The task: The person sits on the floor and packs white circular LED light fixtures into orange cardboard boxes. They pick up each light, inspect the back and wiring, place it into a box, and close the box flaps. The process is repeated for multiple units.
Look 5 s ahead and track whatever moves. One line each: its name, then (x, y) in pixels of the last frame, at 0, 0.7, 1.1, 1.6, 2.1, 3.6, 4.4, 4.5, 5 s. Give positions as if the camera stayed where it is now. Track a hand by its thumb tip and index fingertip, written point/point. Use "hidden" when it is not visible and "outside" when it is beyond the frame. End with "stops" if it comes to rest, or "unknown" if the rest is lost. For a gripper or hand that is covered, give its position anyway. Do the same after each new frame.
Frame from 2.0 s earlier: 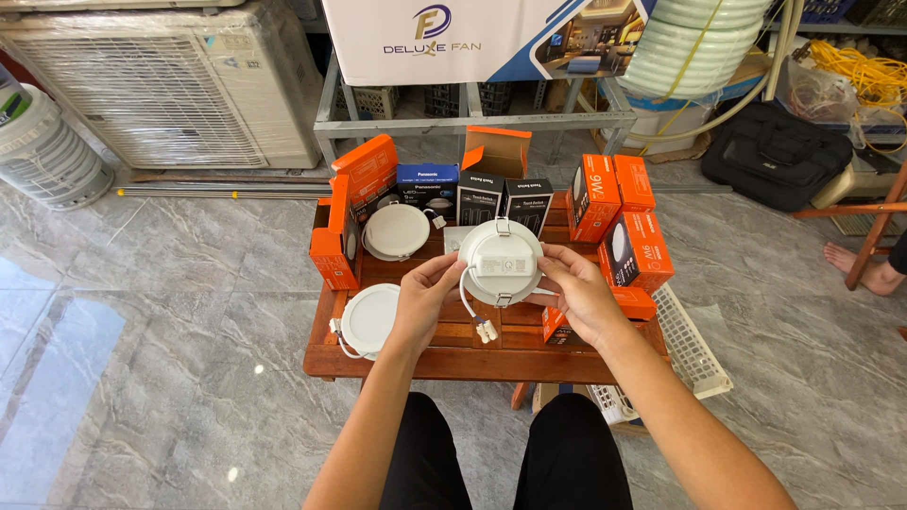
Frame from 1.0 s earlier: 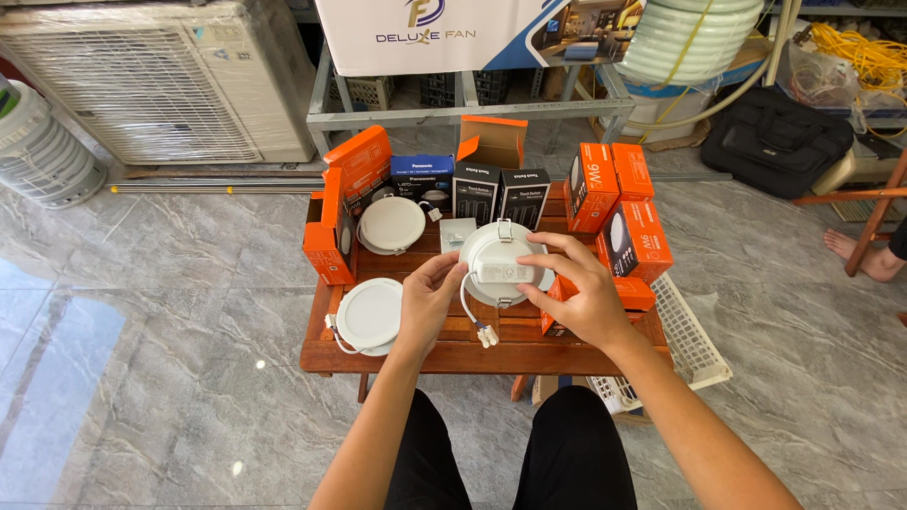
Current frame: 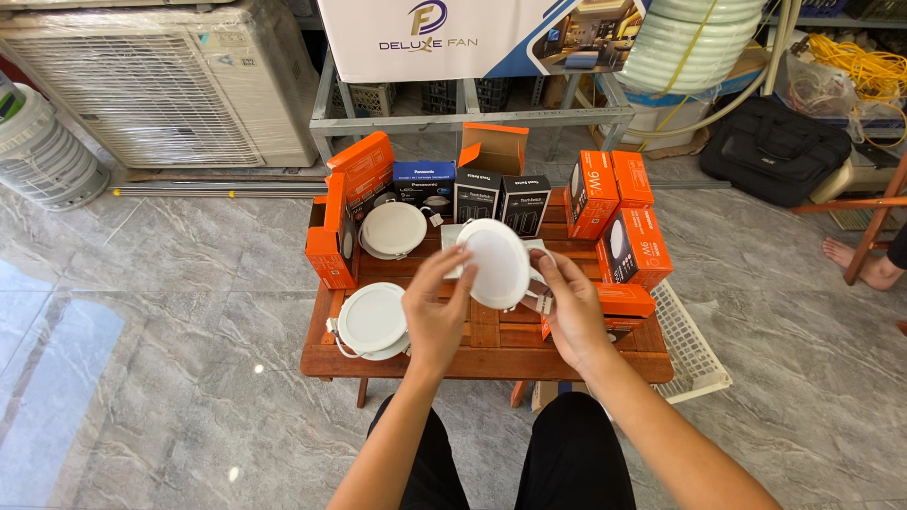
white round LED downlight: (495, 264) (507, 264) (507, 268) (484, 262) (504, 271) (495, 322) stops
left hand: (471, 266)/(469, 248) (483, 277)/(477, 254) (498, 294)/(485, 270) (465, 277)/(475, 266) (479, 284)/(514, 292) (501, 294)/(506, 290) (498, 293)/(501, 286) stops
right hand: (545, 260)/(533, 251) (572, 250)/(559, 239) (559, 244)/(552, 220) (552, 257)/(548, 233) (536, 283)/(539, 261) (504, 304)/(499, 302) (502, 315)/(501, 293) (502, 326)/(509, 289) (506, 311)/(509, 304)

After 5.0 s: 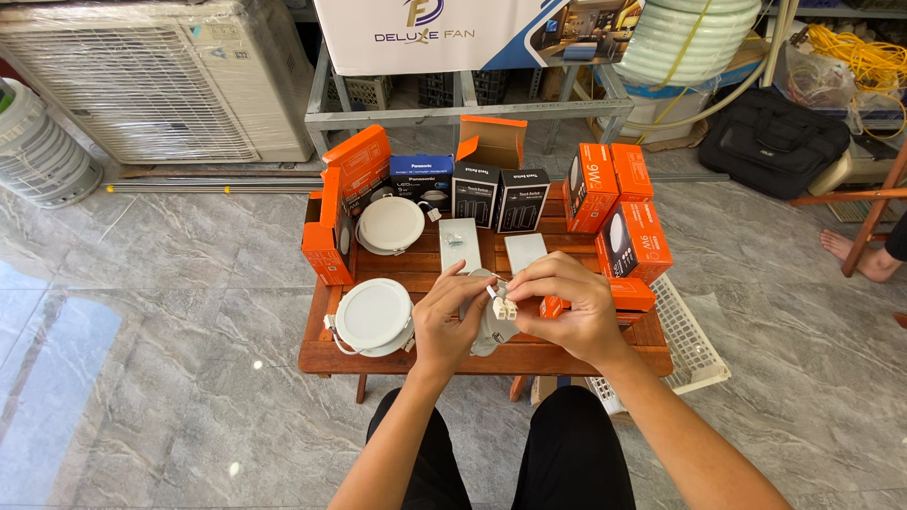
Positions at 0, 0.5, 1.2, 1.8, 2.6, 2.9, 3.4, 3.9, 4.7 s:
white round LED downlight: (492, 320) (496, 329) (516, 313) (514, 321) (510, 292) (514, 313) (509, 308) (509, 311) (491, 303)
left hand: (492, 286)/(495, 281) (502, 294)/(511, 287) (520, 299)/(517, 294) (516, 302)/(518, 295) (510, 310)/(516, 306) (513, 309)/(515, 308) (500, 340)/(490, 281) (501, 326)/(486, 285) (480, 296)/(472, 268)
right hand: (506, 307)/(508, 301) (495, 318)/(494, 285) (508, 278)/(516, 278) (508, 277)/(516, 270) (503, 328)/(506, 320) (509, 313)/(514, 312) (518, 264)/(524, 256) (539, 254)/(534, 250) (516, 293)/(517, 262)

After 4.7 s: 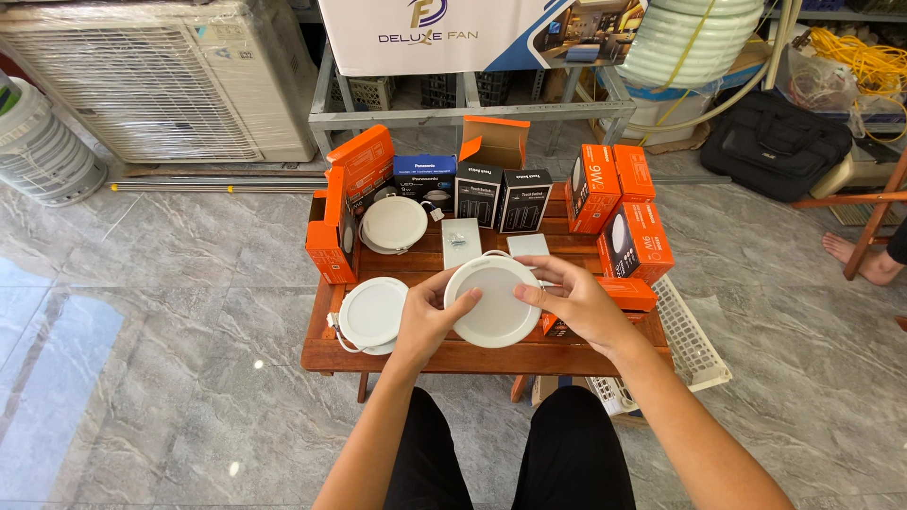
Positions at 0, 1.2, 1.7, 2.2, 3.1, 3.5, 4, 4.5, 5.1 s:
white round LED downlight: (493, 300) (557, 258) (560, 276) (529, 341) (584, 301) (577, 313) stops
orange cardboard light box: (602, 305) (593, 314) (537, 314) (516, 299) (502, 308) stops
left hand: (482, 293)/(475, 265) (592, 316)/(571, 268) (505, 285)/(505, 260) (498, 293)/(490, 263) (481, 298)/(476, 280) (482, 297)/(477, 278) (485, 299)/(478, 276) (487, 292)/(473, 266) (494, 304)/(475, 279)
right hand: (519, 290)/(519, 260) (577, 255)/(578, 230) (579, 277)/(585, 238) (547, 334)/(535, 284) (605, 299)/(608, 304) (597, 306)/(600, 309) (598, 305)/(613, 302) (526, 286)/(521, 270) (512, 247)/(519, 247)

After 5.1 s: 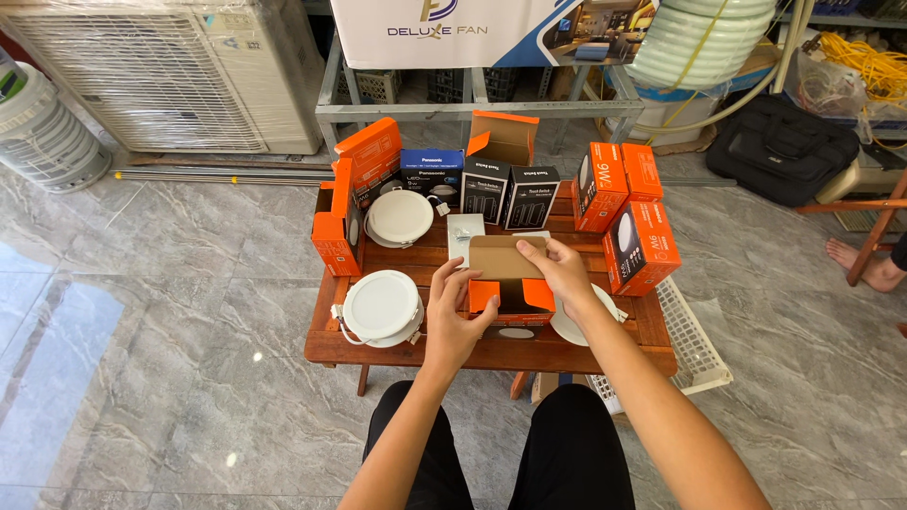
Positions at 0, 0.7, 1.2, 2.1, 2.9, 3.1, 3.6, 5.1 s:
white round LED downlight: (584, 315) (584, 315) (584, 315) (584, 315) (584, 315) (584, 315) (584, 315) (633, 263)
left hand: (499, 299)/(481, 274) (497, 298)/(479, 266) (497, 297)/(477, 263) (503, 290)/(481, 262) (457, 302)/(464, 289) (463, 304)/(471, 291) (480, 321)/(462, 273) (496, 315)/(464, 270)
right hand: (519, 243)/(525, 244) (531, 295)/(552, 281) (570, 295)/(565, 285) (549, 299)/(550, 293) (551, 298)/(551, 292) (552, 298)/(550, 291) (566, 291)/(569, 289) (651, 256)/(672, 250)

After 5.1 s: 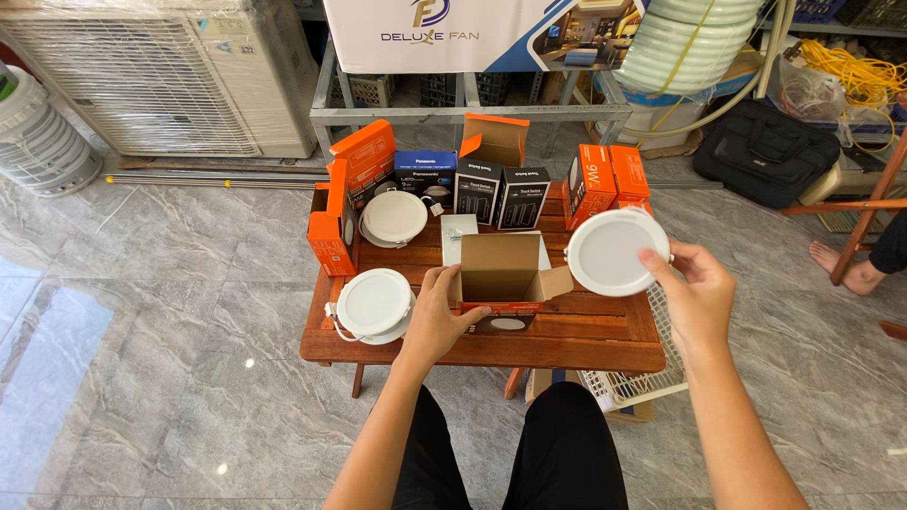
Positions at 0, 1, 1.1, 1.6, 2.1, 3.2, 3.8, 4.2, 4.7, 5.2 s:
white round LED downlight: (618, 252) (502, 282) stops
left hand: (489, 311)/(458, 267) (492, 292)/(488, 262) (493, 291)/(490, 263) (489, 294)/(487, 266) (486, 297)/(488, 268) (483, 296)/(486, 266) (483, 299)/(487, 271) (482, 301)/(487, 272) (483, 298)/(489, 256) (476, 300)/(487, 252)
right hand: (638, 251)/(658, 245) (524, 292)/(538, 273) (525, 298)/(544, 255) (543, 291)/(533, 265) (538, 289)/(529, 268) (539, 271)/(535, 256) (535, 273)/(534, 261) (532, 290)/(533, 268) (537, 277)/(534, 260) (531, 283)/(522, 264)

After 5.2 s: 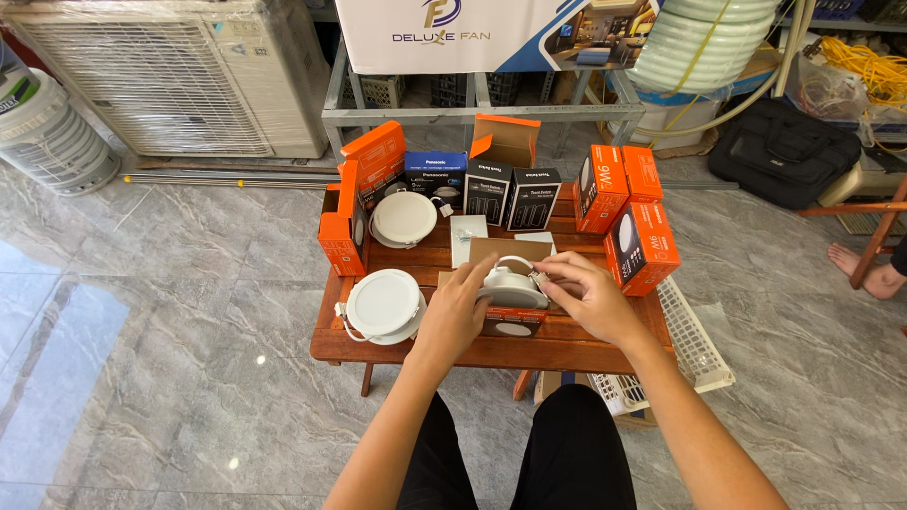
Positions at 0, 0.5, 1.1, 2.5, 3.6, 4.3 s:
left hand: (486, 302)/(497, 254) (499, 306)/(502, 290) (522, 314)/(508, 281) (506, 309)/(508, 287) (496, 311)/(507, 302) (495, 309)/(482, 285)
right hand: (541, 286)/(532, 267) (537, 296)/(530, 296) (544, 296)/(537, 297) (532, 311)/(529, 299) (541, 295)/(541, 288) (535, 305)/(537, 298)

